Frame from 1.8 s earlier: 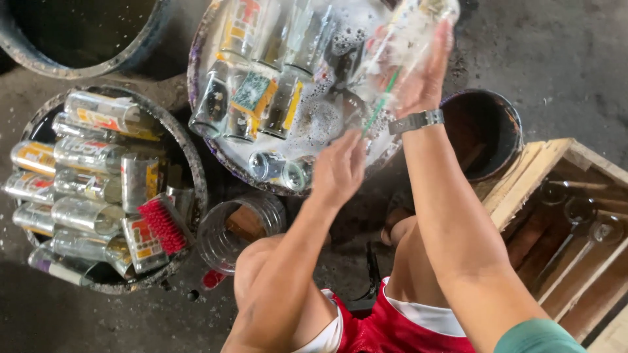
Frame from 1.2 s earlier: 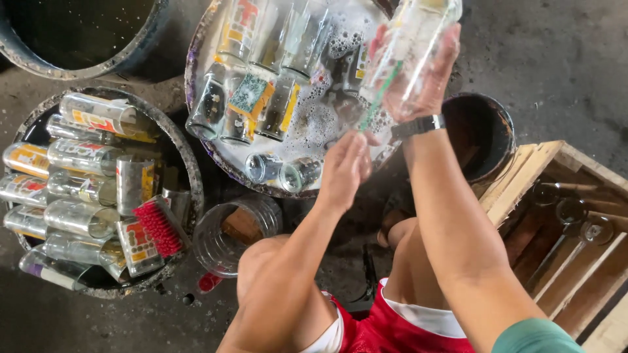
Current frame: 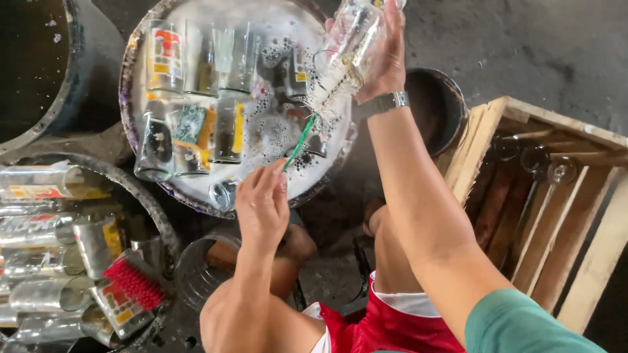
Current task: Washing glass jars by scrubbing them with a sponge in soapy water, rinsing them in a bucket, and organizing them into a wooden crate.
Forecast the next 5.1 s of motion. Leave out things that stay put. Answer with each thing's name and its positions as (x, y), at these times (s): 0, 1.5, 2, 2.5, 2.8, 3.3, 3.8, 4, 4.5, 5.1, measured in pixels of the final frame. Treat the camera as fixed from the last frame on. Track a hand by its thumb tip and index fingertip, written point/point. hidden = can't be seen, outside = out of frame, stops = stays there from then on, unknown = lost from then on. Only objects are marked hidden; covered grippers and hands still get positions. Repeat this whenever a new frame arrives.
clear glass jar: (355, 37) (322, 50) (340, 48) (351, 47) (346, 55) (350, 50) (358, 56) (369, 46) (358, 51) (384, 40)
green-handled bottle brush: (312, 123) (321, 89) (323, 96) (324, 118) (323, 112) (329, 103) (339, 100) (331, 125) (323, 119) (300, 123)
left hand: (284, 172)/(286, 161) (312, 147)/(319, 136) (311, 155)/(318, 150) (307, 172)/(309, 166) (306, 168)/(309, 161) (309, 155)/(317, 151) (321, 157)/(331, 155) (304, 184)/(315, 182) (297, 177)/(309, 177) (271, 170)/(286, 170)
right hand: (391, 6)/outside (360, 20)/(311, 8) (376, 15)/(356, 13) (390, 25)/outside (387, 31)/(369, 2) (387, 23)/(360, 3) (393, 18)/(357, 4) (425, 16)/outside (389, 19)/outside (391, 9)/outside

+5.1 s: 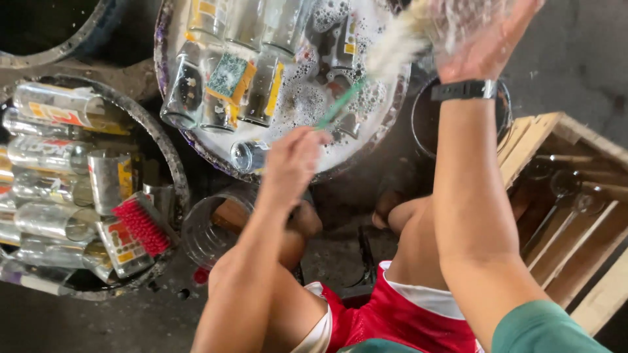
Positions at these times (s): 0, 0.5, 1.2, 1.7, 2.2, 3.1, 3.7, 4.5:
clear glass jar: (469, 18) (407, 15) (419, 44) (390, 66) (398, 58) (400, 59) (384, 66) (371, 74)
green-handled bottle brush: (351, 93) (261, 123) (254, 155) (254, 155) hidden hidden hidden hidden
left hand: (316, 136)/(330, 139) (239, 155)/(243, 160) (315, 78)/(318, 79) (360, 47)/(361, 65) (327, 117)/(320, 96) (327, 69)/(333, 87) (314, 68)/(310, 86) (380, 69)/(366, 50)
right hand: outside (383, 28)/outside (415, 34)/(444, 22) (372, 64)/(409, 49) (390, 54)/(421, 41) (395, 51)/(424, 38) (366, 65)/(403, 37) (398, 40)/(392, 42)

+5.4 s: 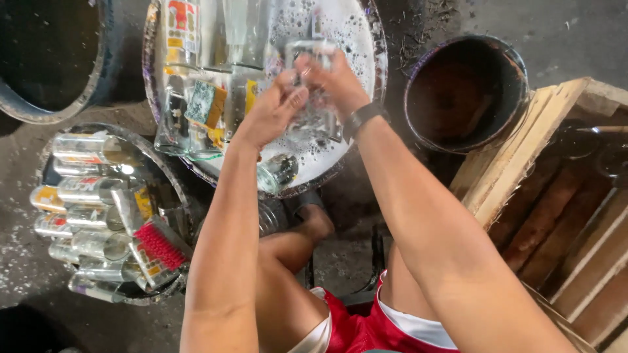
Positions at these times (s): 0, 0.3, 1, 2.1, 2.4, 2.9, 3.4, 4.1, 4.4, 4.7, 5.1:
clear glass jar: (310, 83) (342, 71) (332, 90) (285, 59) (333, 40) (477, 62) (456, 98) (447, 113) (452, 109) (458, 100) (460, 96)
left hand: (306, 88)/(300, 68) (277, 95)/(281, 109) (307, 72)/(299, 88) (290, 83)/(281, 45) (344, 59)/(331, 10) (479, 77)/(467, 50) (464, 73)/(435, 86) (453, 76)/(430, 86) (467, 56)/(440, 81) (479, 43)/(448, 78) (485, 47)/(448, 80)
right hand: (301, 59)/(315, 49) (343, 43)/(375, 50) (355, 52)/(324, 71) (295, 53)/(300, 12) (326, 64)/(348, 5) (470, 51)/(469, 57) (490, 53)/(477, 77) (461, 107)/(463, 95) (458, 103)/(463, 95) (467, 62)/(456, 70) (468, 72)/(461, 76)

